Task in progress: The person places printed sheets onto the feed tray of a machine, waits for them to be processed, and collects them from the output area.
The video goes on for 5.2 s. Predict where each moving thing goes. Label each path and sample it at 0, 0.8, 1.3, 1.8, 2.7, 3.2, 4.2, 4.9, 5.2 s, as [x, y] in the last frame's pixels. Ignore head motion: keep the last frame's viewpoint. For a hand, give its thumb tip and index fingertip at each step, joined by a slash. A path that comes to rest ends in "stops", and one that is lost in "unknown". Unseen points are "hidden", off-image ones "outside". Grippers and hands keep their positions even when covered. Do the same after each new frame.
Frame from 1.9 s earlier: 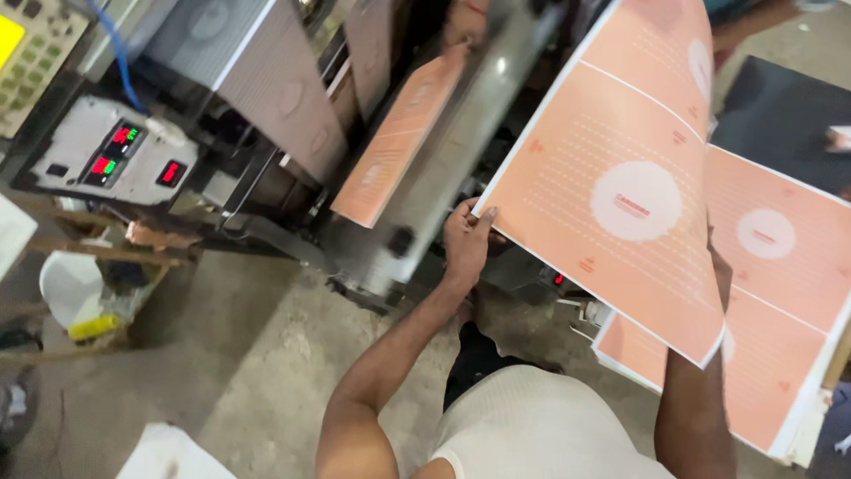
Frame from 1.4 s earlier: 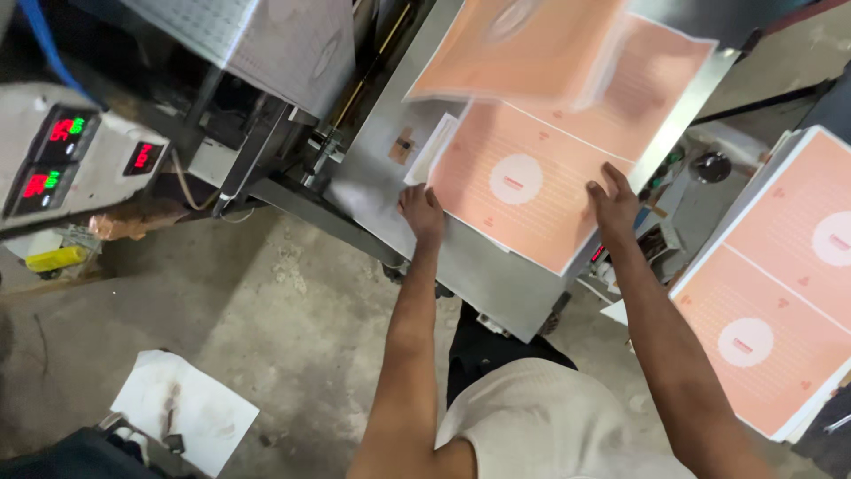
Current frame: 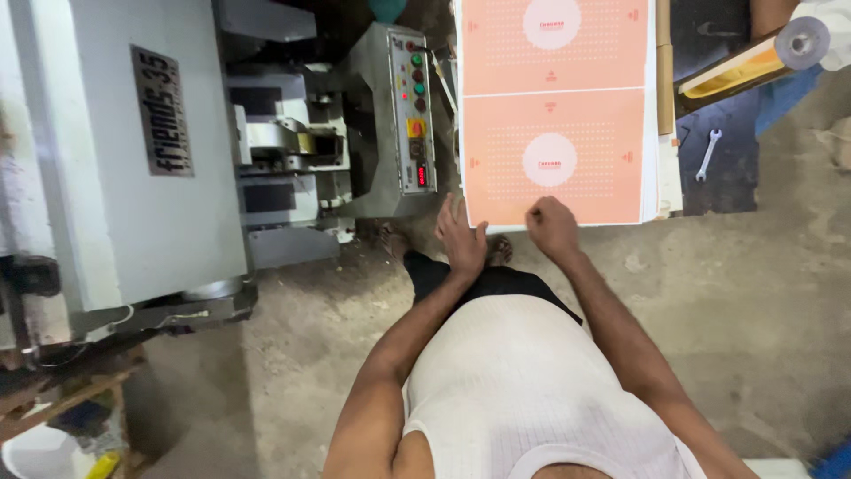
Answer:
peach printed sheet: [552, 92] [343, 59] [242, 117] [182, 138] hidden hidden hidden hidden hidden
left hand: [488, 226]/[465, 204] [234, 227]/[235, 220] [209, 234]/[206, 237] [127, 250]/[123, 259] [496, 224]/[478, 205] [480, 215]/[475, 196] [136, 364]/[148, 352] [490, 196]/[498, 193] [493, 204]/[501, 201]
right hand: [536, 214]/[541, 213] [418, 122]/[424, 95] [281, 138]/[284, 116] [369, 145]/[374, 132] [552, 215]/[555, 213] [523, 226]/[523, 204] [517, 204]/[539, 217] [511, 237]/[521, 214] [510, 228]/[521, 213]

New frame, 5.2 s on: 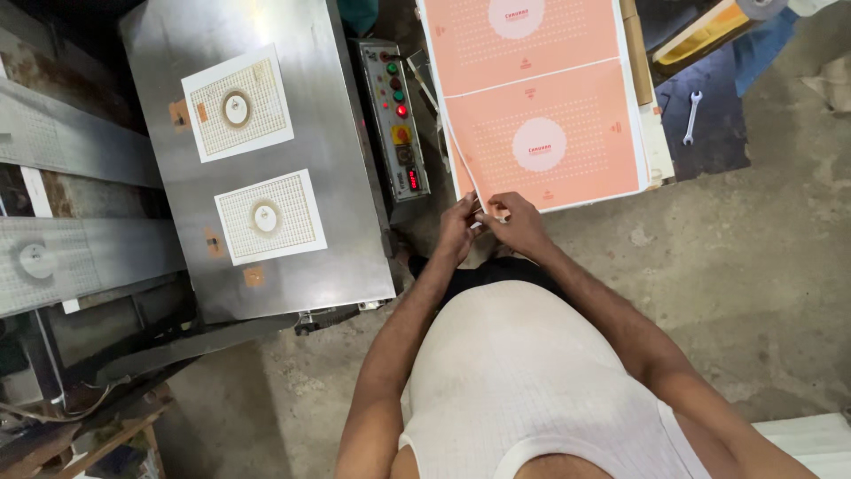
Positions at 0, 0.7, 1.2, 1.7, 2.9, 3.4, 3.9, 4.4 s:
peach printed sheet: [531, 79] [526, 78] [523, 77] [527, 79] [424, 112] [267, 168] [220, 165] [176, 185]
left hand: [469, 198]/[479, 193] [480, 199]/[481, 191] [480, 199]/[480, 190] [480, 203]/[474, 189] [417, 203]/[419, 192] [251, 252]/[247, 233] [254, 257]/[249, 260] [240, 272]/[238, 277]
right hand: [482, 217]/[492, 201] [485, 209]/[491, 207] [483, 210]/[492, 207] [495, 205]/[500, 204] [465, 207]/[465, 186] [404, 194]/[399, 180] [332, 162]/[343, 160] [298, 185]/[310, 180]

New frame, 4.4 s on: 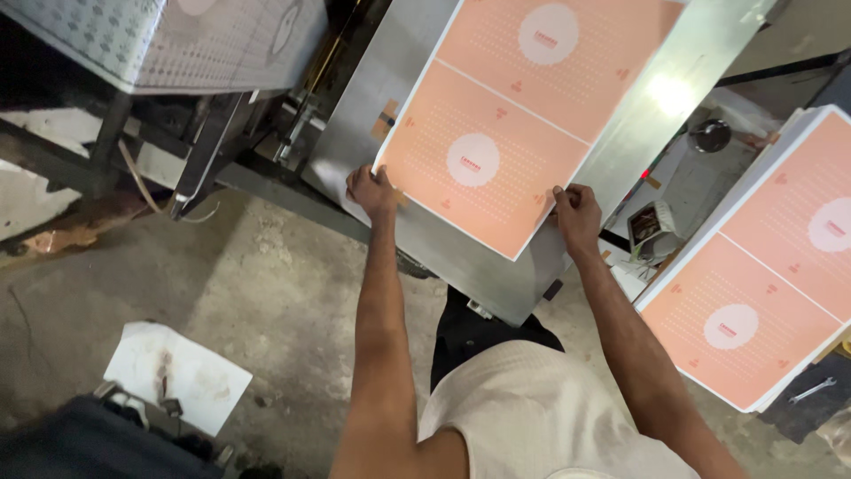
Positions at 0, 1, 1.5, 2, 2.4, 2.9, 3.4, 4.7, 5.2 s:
peach printed sheet: [512, 101] [610, 115] [610, 115] [610, 115] hidden hidden hidden hidden hidden
peach printed sheet: [781, 274] [781, 274] [781, 274] [781, 274] [781, 274] [796, 286] [810, 266] [437, 35] [437, 35]
left hand: [386, 167]/[378, 169] [425, 358]/[415, 355] [456, 356]/[454, 357] [588, 317]/[590, 290] [611, 306]/[615, 283] [694, 339]/[690, 320] [724, 327]/[728, 298] [328, 85]/[319, 76] [648, 283]/[637, 244]
right hand: [558, 188]/[565, 189] [636, 168]/[673, 157] [663, 209]/[674, 201] [760, 382]/[797, 387] [678, 353]/[706, 341] [743, 375]/[765, 370] [827, 364]/[815, 334] [704, 231]/[710, 223] [744, 358]/[744, 361]

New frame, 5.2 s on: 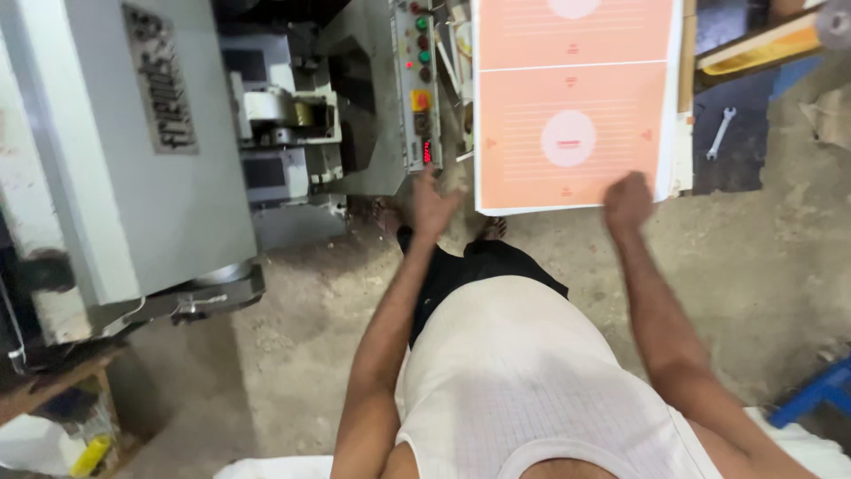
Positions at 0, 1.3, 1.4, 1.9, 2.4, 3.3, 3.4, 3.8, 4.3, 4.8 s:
peach printed sheet: [572, 65] [329, 48] [317, 72] [261, 101] hidden hidden hidden [141, 203] [141, 203] hidden
peach printed sheet: hidden [611, 55] [611, 55] [611, 55] [611, 55] [596, 58] [594, 60] [371, 44] [269, 81] [193, 117]
left hand: [458, 186]/[426, 162] [267, 209]/[264, 209] [256, 209]/[252, 209] [198, 224]/[196, 227] [97, 217]/[97, 208] [521, 158]/[515, 142] [491, 145]/[486, 124] [279, 215]/[279, 204] [236, 209]/[231, 211] [145, 238]/[139, 240]
right hand: [615, 179]/[619, 181] [376, 95]/[378, 67] [352, 103]/[357, 77] [322, 107]/[321, 92] [597, 156]/[604, 158] [661, 174]/[687, 152] [658, 155]/[661, 133] [487, 98]/[467, 77] [325, 107]/[328, 85] [413, 132]/[416, 118]

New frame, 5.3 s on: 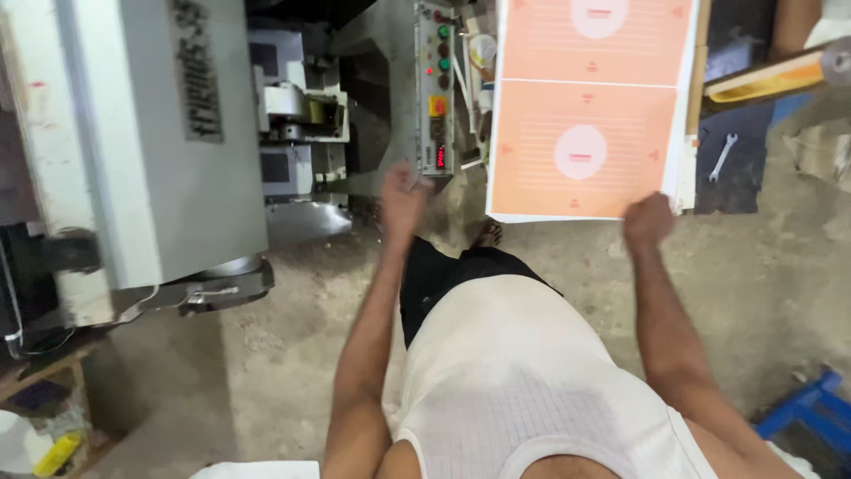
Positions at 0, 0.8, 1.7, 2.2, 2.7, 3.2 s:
peach printed sheet: [589, 84] [622, 96] [273, 86] [203, 110] hidden hidden
left hand: [422, 182]/[408, 164] [524, 163]/[522, 145] [236, 204]/[232, 207] [153, 219]/[143, 221] [474, 199]/[441, 173] [560, 203]/[550, 192]
right hand: [639, 199]/[642, 200] [664, 191]/[676, 169] [331, 105]/[337, 87] [448, 128]/[454, 117] [631, 206]/[641, 212] [651, 193]/[670, 181]

